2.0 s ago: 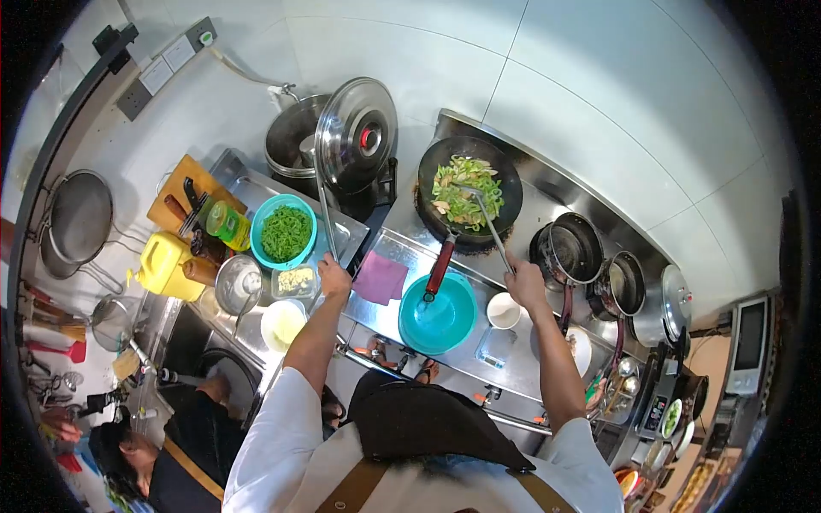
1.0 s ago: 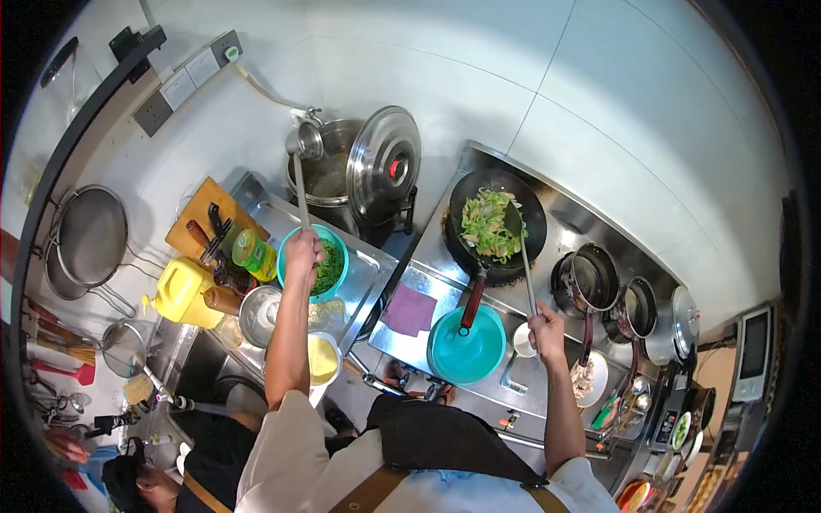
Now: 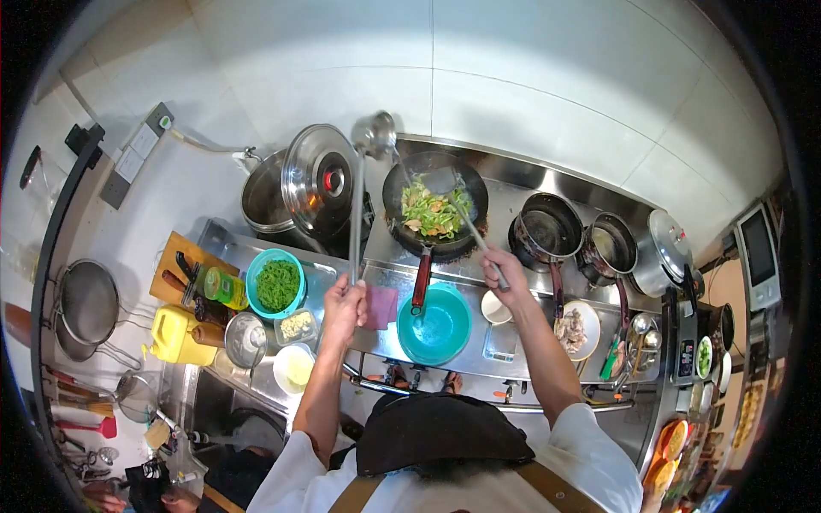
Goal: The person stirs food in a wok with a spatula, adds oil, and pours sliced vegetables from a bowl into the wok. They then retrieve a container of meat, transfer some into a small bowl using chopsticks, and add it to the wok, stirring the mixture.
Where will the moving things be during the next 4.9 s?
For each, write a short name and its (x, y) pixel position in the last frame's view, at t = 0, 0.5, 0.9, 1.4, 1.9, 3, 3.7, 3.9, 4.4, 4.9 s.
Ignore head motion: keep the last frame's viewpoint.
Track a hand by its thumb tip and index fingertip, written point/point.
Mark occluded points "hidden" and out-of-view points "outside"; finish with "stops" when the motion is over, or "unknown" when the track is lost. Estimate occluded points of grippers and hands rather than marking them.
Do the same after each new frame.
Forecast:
long steel ladle: (358, 199) (265, 221) (294, 238) (301, 244) stops
long-handled metal spatula: (467, 221) (501, 159) (490, 221) (479, 199) (462, 203) (472, 239) (469, 232) (454, 227) (463, 236) (457, 234)
left hand: (362, 286)/(362, 285) (297, 267)/(298, 272) (327, 284)/(317, 280) (344, 316)/(322, 300) (390, 296)/(386, 288) (433, 295)/(430, 299) (429, 281)/(423, 283) (428, 280)/(422, 281) (424, 281)/(419, 281) (410, 283)/(409, 283)
right hand: (488, 253)/(480, 244) (531, 247)/(530, 216) (544, 235)/(526, 226) (511, 205)/(515, 213) (494, 206)/(503, 207) (512, 281)/(502, 267) (495, 265)/(486, 252) (483, 260)/(475, 243) (493, 274)/(481, 255) (486, 270)/(476, 252)

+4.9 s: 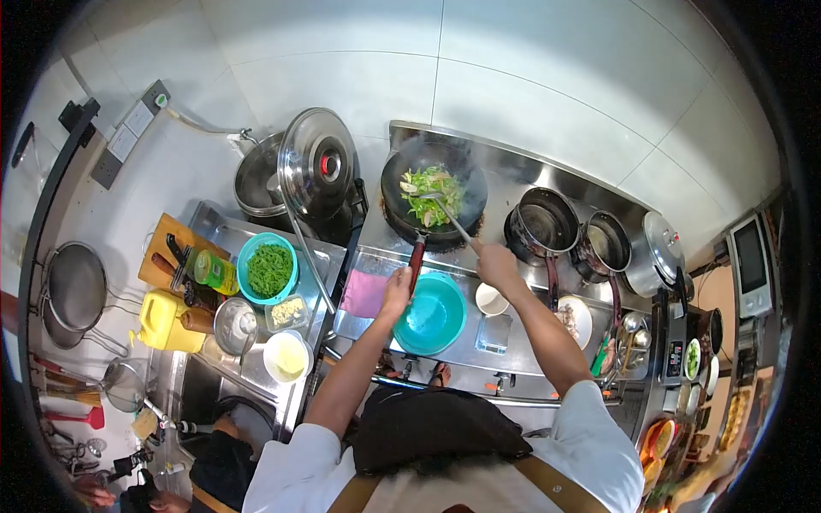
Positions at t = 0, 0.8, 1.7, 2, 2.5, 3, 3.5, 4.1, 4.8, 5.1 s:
long-handled metal spatula: (455, 223) (469, 211) (456, 218) (450, 194) (451, 214) (455, 236) stops
empty teal plastic bowl: (430, 313) (430, 313) (430, 313) (430, 313) (430, 313) (427, 318) (416, 422) outside outside outside
left hand: (407, 271)/(405, 272) (395, 376)/(395, 375) (393, 378)/(395, 375) (392, 377)/(395, 376) (396, 378)/(392, 376) (416, 348)/(417, 348) (416, 454)/(423, 452) outside outside outside
right hand: (485, 261)/(475, 242) (481, 257)/(485, 239) (481, 256)/(473, 238) (469, 235)/(466, 214) (469, 259)/(466, 239) (513, 276)/(514, 263) (447, 332)/(436, 320) (367, 433)/(354, 428) (457, 455)/(450, 452) (487, 458)/(481, 452)

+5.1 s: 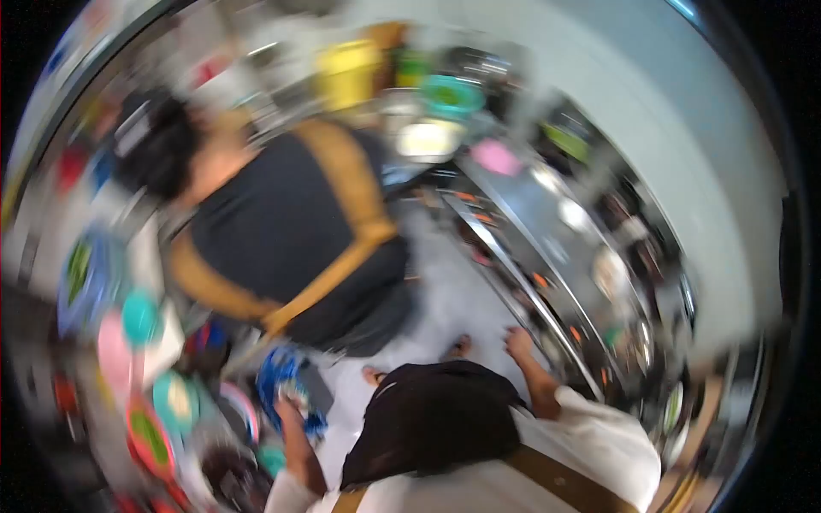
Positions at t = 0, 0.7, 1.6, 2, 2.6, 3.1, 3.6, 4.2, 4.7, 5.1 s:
steel cabinet door: hidden (579, 444) (579, 444) (579, 444) (568, 456) (555, 461) (570, 433) (570, 433) (570, 433) (585, 433)
left hand: (281, 384)/(287, 380) (466, 304)/(460, 308) (534, 345)/(525, 344) (538, 357)/(529, 354) (541, 356)/(532, 349) (536, 356)/(532, 351) (564, 420)/(571, 421) (573, 466)/(576, 465) (569, 467)/(569, 466) (577, 436)/(586, 431)
right hand: (510, 334)/(508, 325) (566, 370)/(562, 365) (572, 457)/(567, 463) (542, 481)/(537, 489) (532, 496)/(531, 501) (524, 486)/(520, 491) (561, 474)/(558, 471) outside (553, 494)/(552, 490) (533, 491)/(530, 487)

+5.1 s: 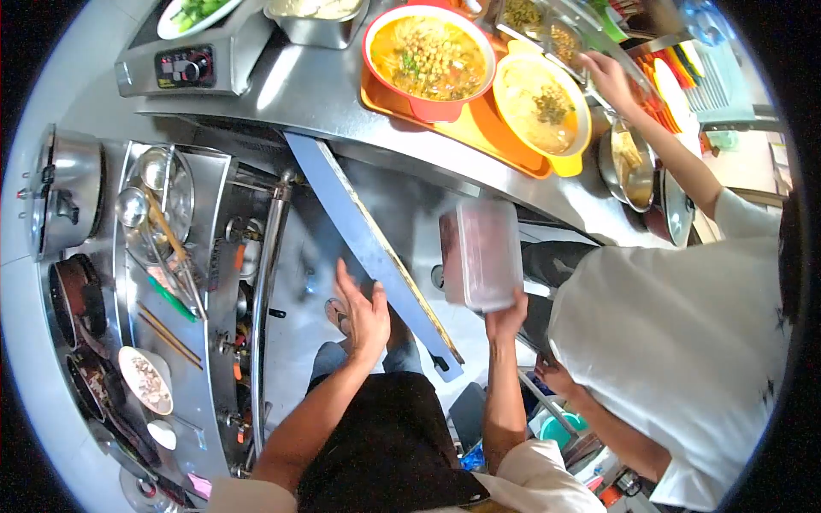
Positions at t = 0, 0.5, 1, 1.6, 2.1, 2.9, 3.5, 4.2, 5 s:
steel cabinet door: (366, 250) (407, 259) (329, 437) hidden hidden hidden hidden hidden hidden
clear plastic meat container: (477, 256) (461, 382) (305, 405) (222, 449) (220, 446) (206, 462) stops
translucent plastic lid: (489, 253) (469, 402) (286, 439) (210, 475) (206, 470) (212, 487) stops
pair of wooden chopsticks: (169, 336) (169, 336) (169, 336) (169, 336) (169, 336) (169, 336) (163, 332) (163, 448) (164, 469)
small white bowl: (162, 433) (162, 433) (162, 433) (162, 433) (162, 433) (162, 433) (162, 433) (164, 440) (181, 454)
left hand: (381, 285)/(360, 259) (390, 311)/(377, 275) (262, 493)/(276, 466) (215, 503)/(211, 493) (221, 498)/(220, 493) outside/(222, 507) (230, 501)/(229, 501) (177, 443)/(177, 434) (209, 469)/(221, 465)
right hand: (519, 289)/(508, 272) (509, 442)/(497, 418) (325, 478)/(312, 454) (217, 488)/(207, 475) (210, 481)/(204, 472) (196, 496)/(198, 491) (187, 364)/(187, 351) (200, 480)/(202, 475) (186, 494)/(187, 487)

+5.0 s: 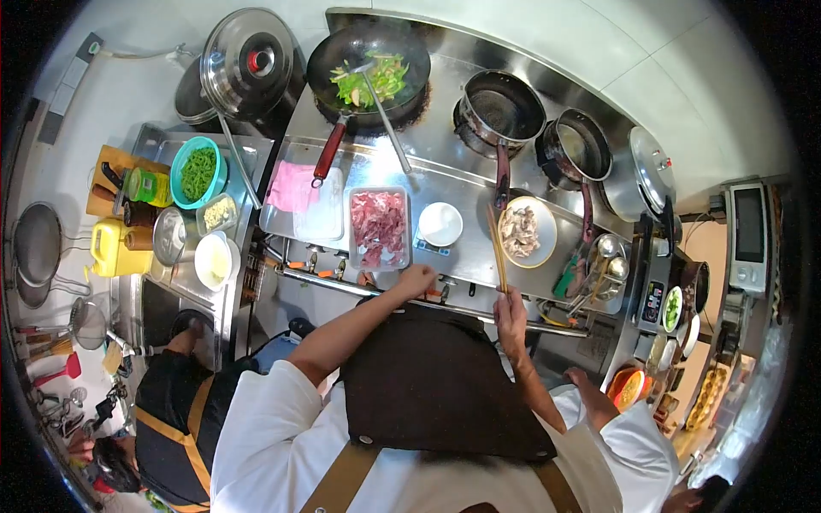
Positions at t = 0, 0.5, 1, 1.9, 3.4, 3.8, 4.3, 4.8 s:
long-handled metal spatula: (385, 118) (385, 118) (385, 118) (385, 118) (385, 118) (385, 118) (385, 118) (376, 102)
clear plastic meat container: (378, 227) (380, 212) stops
pair of wooden chopsticks: (496, 250) (451, 240) (446, 232) (396, 185) (385, 250) (394, 243) (401, 242) (407, 250)
left hand: (435, 268)/(429, 277) (391, 257)/(394, 259) (411, 274)/(416, 242) (366, 243)/(375, 248) (368, 245)/(369, 243) (367, 244)/(358, 240) stops
right hand: (504, 296)/(499, 292) (478, 278)/(477, 267) (470, 268)/(472, 258) (382, 188)/(385, 186) (381, 254)/(382, 251) (389, 244)/(389, 239) (401, 245)/(399, 241) (389, 150)/(397, 137)

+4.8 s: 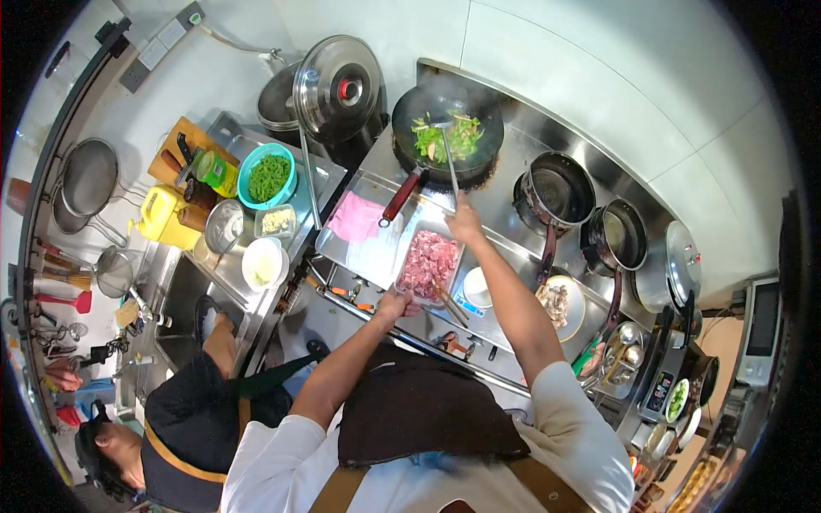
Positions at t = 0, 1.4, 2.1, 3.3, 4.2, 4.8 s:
long-handled metal spatula: (450, 162) (457, 127) (470, 182) (465, 159) (463, 169) (469, 156)
left hand: (412, 293)/(408, 285) (389, 192)/(393, 198) (417, 220)/(414, 226) (417, 203)/(413, 202) stops
right hand: (455, 209)/(464, 199) (489, 156)/(484, 145) (505, 223)/(503, 213) (481, 192)/(481, 176) (487, 210)/(487, 196) (481, 192)/(482, 184)

